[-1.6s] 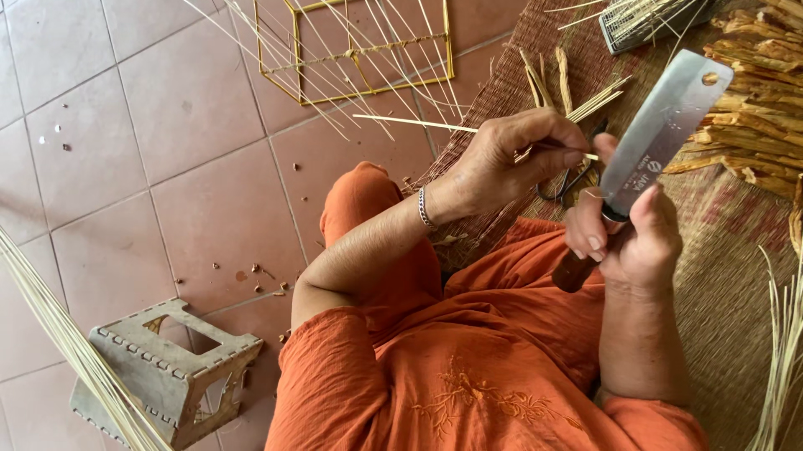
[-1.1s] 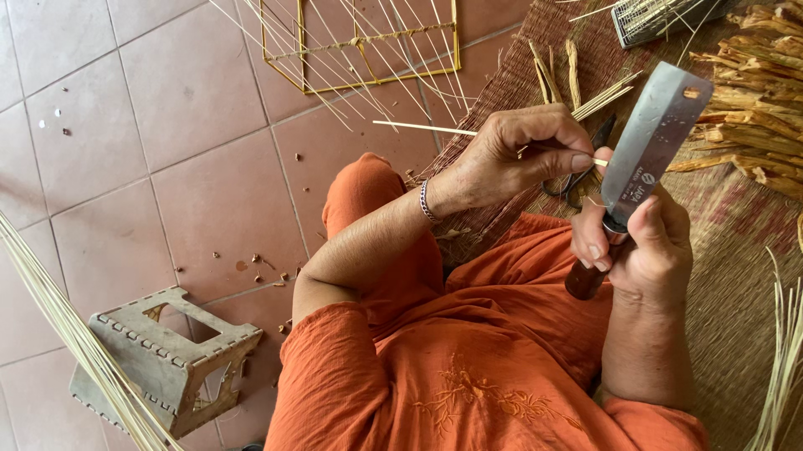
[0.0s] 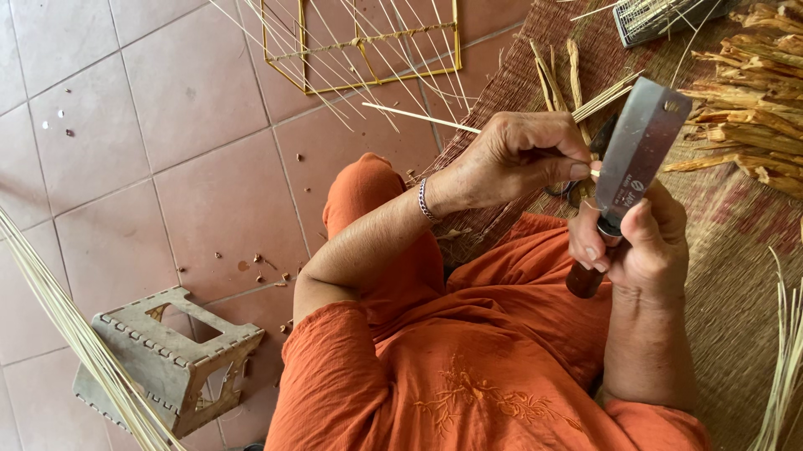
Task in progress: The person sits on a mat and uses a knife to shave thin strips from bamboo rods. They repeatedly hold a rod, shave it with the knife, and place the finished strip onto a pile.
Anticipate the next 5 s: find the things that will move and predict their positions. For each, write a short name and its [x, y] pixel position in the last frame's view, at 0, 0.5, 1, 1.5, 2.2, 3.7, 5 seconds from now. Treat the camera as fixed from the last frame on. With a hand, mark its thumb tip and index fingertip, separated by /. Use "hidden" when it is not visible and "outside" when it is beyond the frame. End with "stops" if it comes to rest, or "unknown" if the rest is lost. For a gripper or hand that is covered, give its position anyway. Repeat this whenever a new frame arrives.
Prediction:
cleaver knife with wooden handle: [630, 175] [640, 169] [635, 173] [626, 168] [633, 161] [619, 171] [554, 111]
thin pale bamboo strip: [482, 133] [484, 134] [482, 136] [473, 141] [495, 148] [570, 171] [569, 141]
left hand: [581, 176]/[580, 170] [583, 176]/[595, 165] [581, 176]/[591, 172] [588, 179]/[594, 173] [576, 168]/[573, 162] [561, 180]/[562, 175] [554, 166]/[561, 189]
right hand: [642, 204]/[600, 172] [659, 202]/[607, 171] [650, 203]/[603, 174] [639, 195]/[605, 182] [639, 189]/[595, 155] [632, 188]/[568, 155] [577, 153]/[577, 116]

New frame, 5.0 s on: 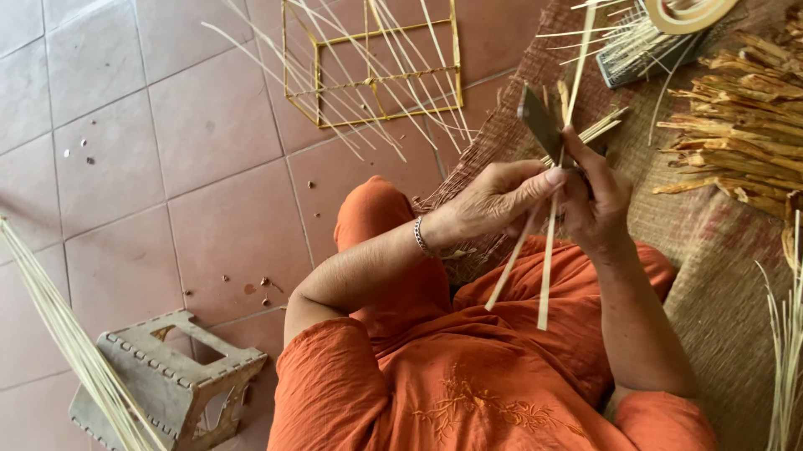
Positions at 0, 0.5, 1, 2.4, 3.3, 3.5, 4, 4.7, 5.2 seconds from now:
cleaver knife with wooden handle: [547, 130] [575, 90] [664, 41] [617, 163] [632, 159] [642, 160] [661, 166] [695, 155] [594, 143]
thin pale bamboo strip: [561, 157] [509, 181] [493, 196] hidden hidden hidden hidden hidden hidden
thin pale bamboo strip: hidden hidden hidden hidden outside outside outside [506, 112] [460, 116]
left hand: [546, 178]/[555, 201] [474, 213]/[479, 238] [432, 259]/[433, 279] [774, 299]/[798, 312] outside [802, 377]/outside outside [477, 105]/[471, 104] [529, 143]/[530, 134]
right hand: [569, 168]/[567, 136] [590, 120]/[626, 66] [660, 68]/[689, 32] [628, 166]/[604, 163] [638, 167]/[619, 168] [648, 166]/[628, 171] [680, 184]/[652, 183] [707, 182]/[668, 154] [594, 168]/[550, 132]

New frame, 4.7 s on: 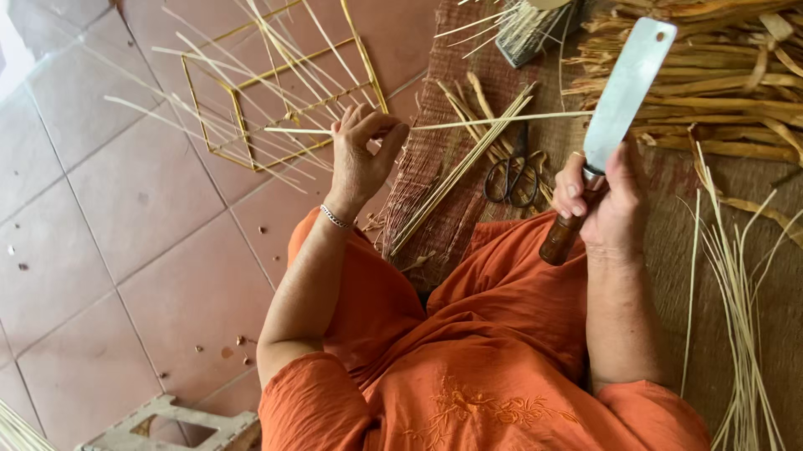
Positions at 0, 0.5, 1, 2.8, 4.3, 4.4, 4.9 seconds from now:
cleaver knife with wooden handle: [612, 125] [512, 141] [566, 137] [582, 167] [589, 143] [579, 137] [593, 141]
thin pale bamboo strip: [433, 127] [385, 146] [400, 147] hidden hidden hidden hidden
left hand: [404, 127]/[397, 127] [455, 155]/[453, 146] [431, 145]/[434, 133] [722, 377]/[746, 390] [409, 143]/[407, 146] [404, 150]/[400, 152] [395, 138]/[397, 142]
right hand: [629, 148]/[589, 129] [519, 165]/[470, 140] [586, 157]/[543, 143] [598, 170]/[568, 161] [604, 155]/[565, 140] [593, 152]/[556, 137] [611, 149]/[567, 126]

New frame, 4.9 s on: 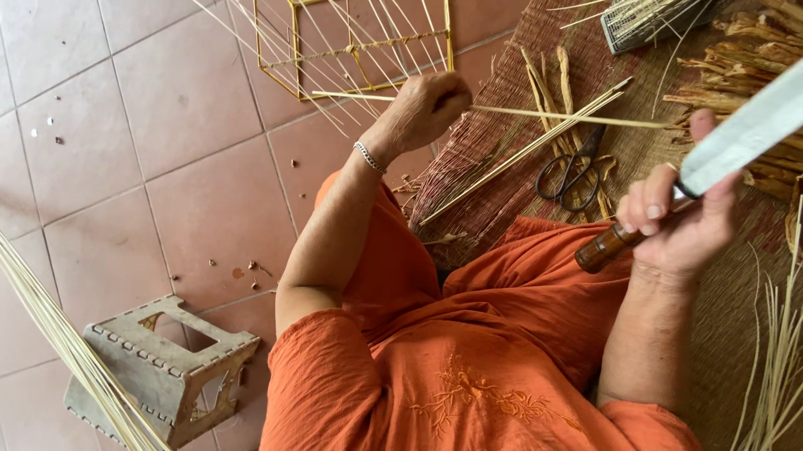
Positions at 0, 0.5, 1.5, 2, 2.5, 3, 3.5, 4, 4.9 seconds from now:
cleaver knife with wooden handle: [715, 157] [569, 164] [627, 169] [628, 169] [622, 167] [614, 169] [645, 168] [615, 166] [610, 171]
thin pale bamboo strip: [492, 109] [450, 131] [482, 155] [484, 163] [483, 164] [474, 161] [487, 160] [491, 167] [533, 175]
left hand: [464, 96]/[463, 102] [544, 161]/[542, 156] [567, 170]/[570, 165] [569, 173]/[572, 167] [571, 174]/[569, 173] [575, 181]/[576, 175] [558, 181]/[558, 177] [562, 184]/[566, 178] [562, 189]/[561, 188]
right hand: [737, 171]/[686, 131] [587, 178]/[545, 167] [638, 200]/[586, 161] [638, 203]/[590, 165] [633, 200]/[588, 167] [628, 195]/[587, 184] [650, 201]/[577, 175] [622, 194]/[567, 172] [617, 196]/[561, 181]

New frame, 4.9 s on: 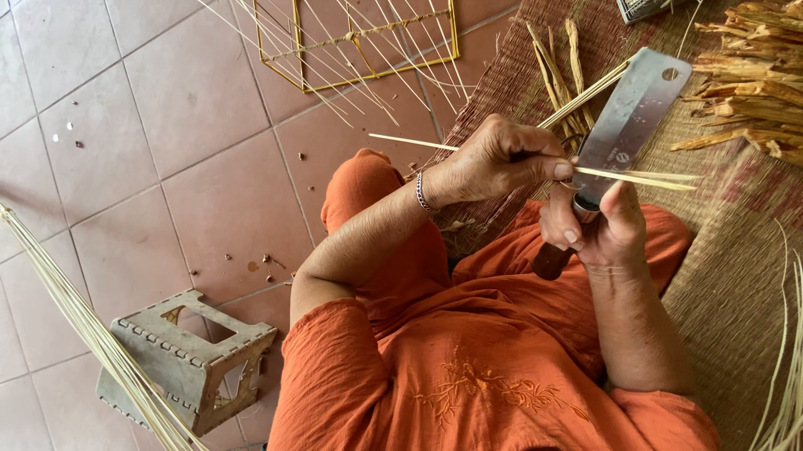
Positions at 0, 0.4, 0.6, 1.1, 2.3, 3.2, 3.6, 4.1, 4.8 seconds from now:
cleaver knife with wooden handle: [615, 153] [679, 139] [651, 142] [594, 147] [607, 160] [511, 135] [543, 222] [600, 160] [720, 161]
thin pale bamboo strip: [533, 160] [576, 154] [595, 160] [591, 156] [761, 173] [709, 144] [628, 49] [645, 111] [659, 162]
left hand: [564, 174]/[564, 173] [546, 157]/[542, 163] [556, 161]/[551, 169] [557, 162]/[558, 159] [538, 166]/[530, 171] [593, 165]/[616, 130] [588, 97]/[603, 62] unknown
right hand: [622, 179]/[563, 165] [681, 171]/[583, 149] [652, 174]/[575, 158] [629, 166]/[575, 154] [633, 178]/[563, 158] [550, 157]/[537, 172] [517, 167]/[513, 127] [608, 163]/[573, 151] [641, 175]/[648, 173]

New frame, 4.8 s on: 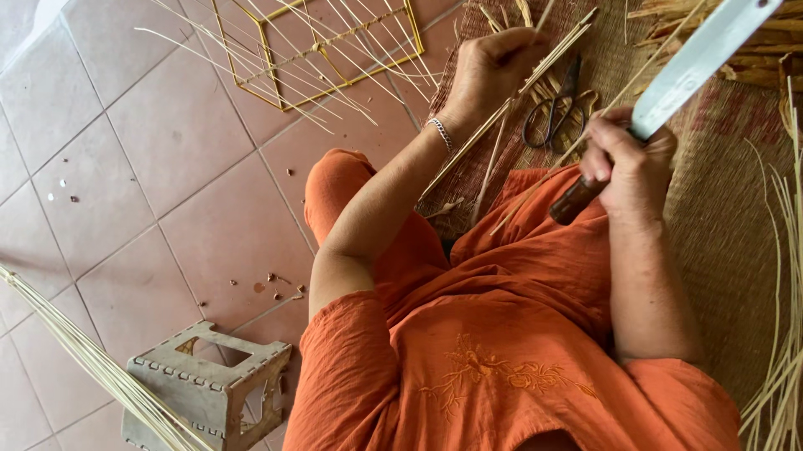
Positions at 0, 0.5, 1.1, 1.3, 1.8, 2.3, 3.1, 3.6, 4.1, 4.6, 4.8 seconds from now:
cleaver knife with wooden handle: [665, 98] [628, 118] [665, 70] [675, 61] [612, 88] [618, 102] [614, 105] [614, 113] [607, 114] [609, 111] [622, 112]
thin pale bamboo strip: [609, 110] [580, 111] outside [472, 73] [425, 99] [428, 92] [437, 102] [447, 110] [448, 114] [447, 112] [451, 124]
left hand: [540, 51]/[547, 43] [553, 49]/[559, 20] outside [569, 53]/[584, 25] [540, 105]/[543, 86] [541, 115]/[540, 104] [545, 122]/[544, 111] [550, 129]/[545, 123] [551, 129]/[549, 122] [556, 131]/[557, 124] [546, 135]/[554, 123]
right hand: [595, 126]/[600, 123] [561, 152]/[564, 152] [671, 110]/[630, 56] [685, 110]/[629, 36] [631, 135]/[566, 82] [639, 138]/[563, 105] [632, 146]/[564, 109] [632, 148]/[567, 113] [620, 152]/[568, 118] [620, 144]/[562, 127] [629, 148]/[572, 117]

